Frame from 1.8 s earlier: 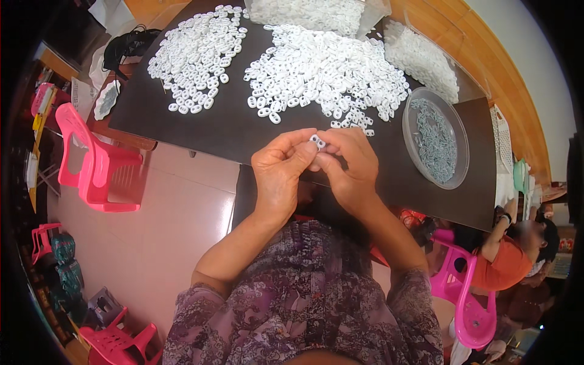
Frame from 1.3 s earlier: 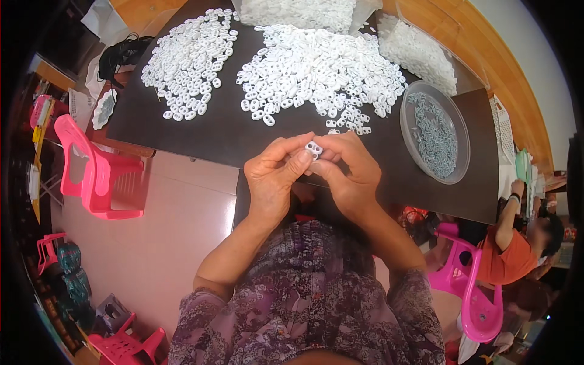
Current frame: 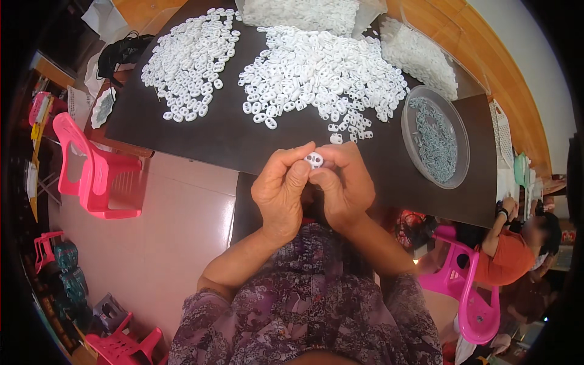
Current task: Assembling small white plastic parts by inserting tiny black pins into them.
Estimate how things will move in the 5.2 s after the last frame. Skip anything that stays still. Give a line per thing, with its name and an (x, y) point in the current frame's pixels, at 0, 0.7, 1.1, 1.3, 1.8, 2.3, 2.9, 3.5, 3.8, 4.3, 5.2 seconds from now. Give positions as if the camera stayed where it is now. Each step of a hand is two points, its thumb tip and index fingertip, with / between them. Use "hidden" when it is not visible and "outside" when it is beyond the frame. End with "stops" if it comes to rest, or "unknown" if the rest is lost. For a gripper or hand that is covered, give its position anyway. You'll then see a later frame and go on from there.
white two-hole plastic cord lock: (314, 160) (318, 152) (461, 45) hidden hidden hidden hidden hidden hidden hidden hidden
small white plastic insert: hidden hidden hidden hidden hidden (328, 126) (341, 159) (343, 162) (336, 158) (324, 156) (316, 160)
tiny dark metal spring pin: hidden hidden hidden hidden hidden hidden hidden hidden (413, 134) (332, 160) (323, 162)
left hand: (305, 162)/(309, 146) (307, 153)/(314, 139) (290, 131)/(290, 122) (302, 129)/(304, 120) (326, 129)/(321, 126) (327, 127)/(322, 129) (341, 156)/(335, 156) (339, 157)/(337, 155) (338, 159)/(337, 151) (324, 157)/(328, 151) (316, 161)/(321, 157)
right hand: (309, 169)/(319, 155) (322, 158)/(326, 148) (464, 48)/(467, 44) (460, 47)/(463, 44) (455, 94)/(457, 89) (417, 135)/(417, 134) (413, 136)/(417, 137) (425, 135)/(426, 133) (417, 139)/(417, 133) (342, 163)/(341, 152) (328, 165)/(328, 155)

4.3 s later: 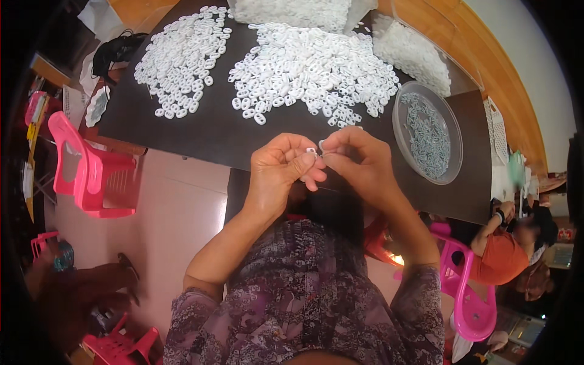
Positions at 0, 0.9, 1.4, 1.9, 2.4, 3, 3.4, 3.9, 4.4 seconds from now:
small white plastic insert: (311, 151) (303, 156) (302, 157) (299, 156) (295, 149) (293, 150) (292, 145) (280, 132) (276, 140)
tiny dark metal spring pin: (319, 155) (311, 157) (306, 156) (302, 155) (301, 150) (296, 142) (292, 137) (288, 131) (283, 138)
left hand: (311, 152)/(316, 146) (303, 156)/(308, 152) (303, 158)/(306, 153) (297, 159)/(303, 147) (295, 152)/(300, 144) (292, 153)/(297, 145) (291, 147)/(296, 140) (281, 135)/(285, 122) (276, 141)/(281, 130)
right hand: (329, 158)/(329, 147) (316, 160)/(316, 151) (310, 159)/(312, 151) (309, 155)/(307, 148) (306, 150)/(305, 143) (303, 148)/(303, 149) (305, 140)/(304, 144) (351, 118)/(348, 115) (334, 141)/(338, 133)

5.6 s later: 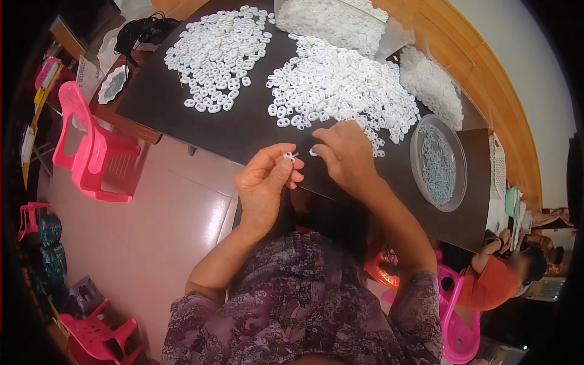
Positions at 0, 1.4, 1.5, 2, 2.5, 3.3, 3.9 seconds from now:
small white plastic insert: (288, 157) (305, 154) (305, 156) (306, 159) (305, 161) stops
tiny dark metal spring pin: (296, 154) (311, 153) (311, 154) (312, 157) (311, 159) stops
left hand: (289, 159)/(292, 147) (305, 155)/(309, 148) (305, 156)/(309, 149) (306, 160)/(308, 153) (304, 162)/(309, 154) stops
right hand: (322, 145)/(321, 136) (325, 148)/(322, 144) (324, 152)/(320, 148) (329, 149)/(326, 144) (324, 152)/(324, 146) stops

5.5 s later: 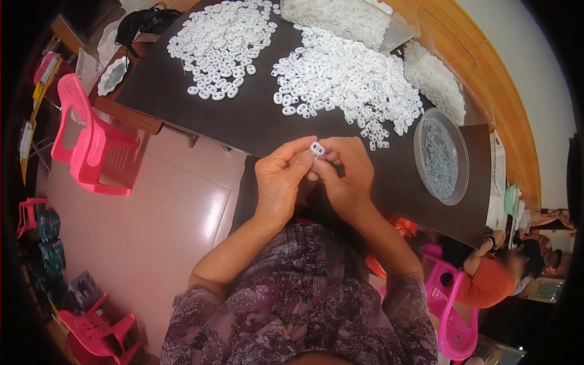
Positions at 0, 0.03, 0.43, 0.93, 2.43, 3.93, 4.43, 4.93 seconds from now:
left hand: (310, 153)/(315, 140) (310, 153)/(315, 140) (311, 156)/(313, 141) (311, 157)/(313, 140) (310, 156)/(313, 145) (305, 157)/(309, 152) (311, 148)/(316, 145) (298, 134)/(299, 123)
right hand: (319, 161)/(325, 147) (319, 161)/(325, 148) (318, 164)/(323, 148) (328, 155)/(322, 147) (318, 165)/(322, 148) (312, 166)/(320, 153) (321, 156)/(328, 144) (463, 93)/(463, 90)

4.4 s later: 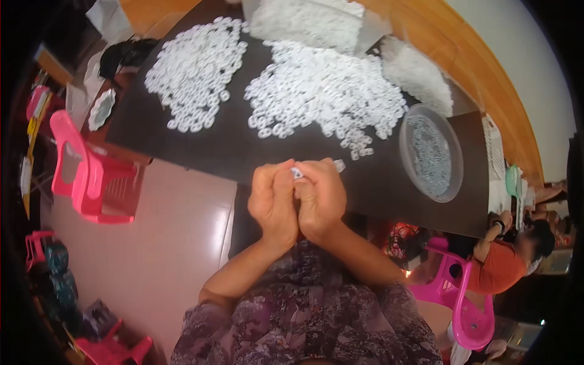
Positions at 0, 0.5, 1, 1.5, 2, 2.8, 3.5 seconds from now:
small white plastic insert: hidden hidden hidden hidden hidden (328, 166) (341, 183)
left hand: (285, 171)/(291, 167) (273, 158)/(273, 146) (267, 142)/(274, 133) (297, 144)/(301, 141) (303, 140)/(306, 138) (328, 160)/(324, 165) (342, 176)/(340, 175)
right hand: (297, 177)/(301, 166) (441, 86)/(440, 82) (442, 92)/(443, 85) (418, 125)/(417, 119) (433, 149)/(433, 145) (409, 148)/(411, 149) (416, 144)/(414, 141)

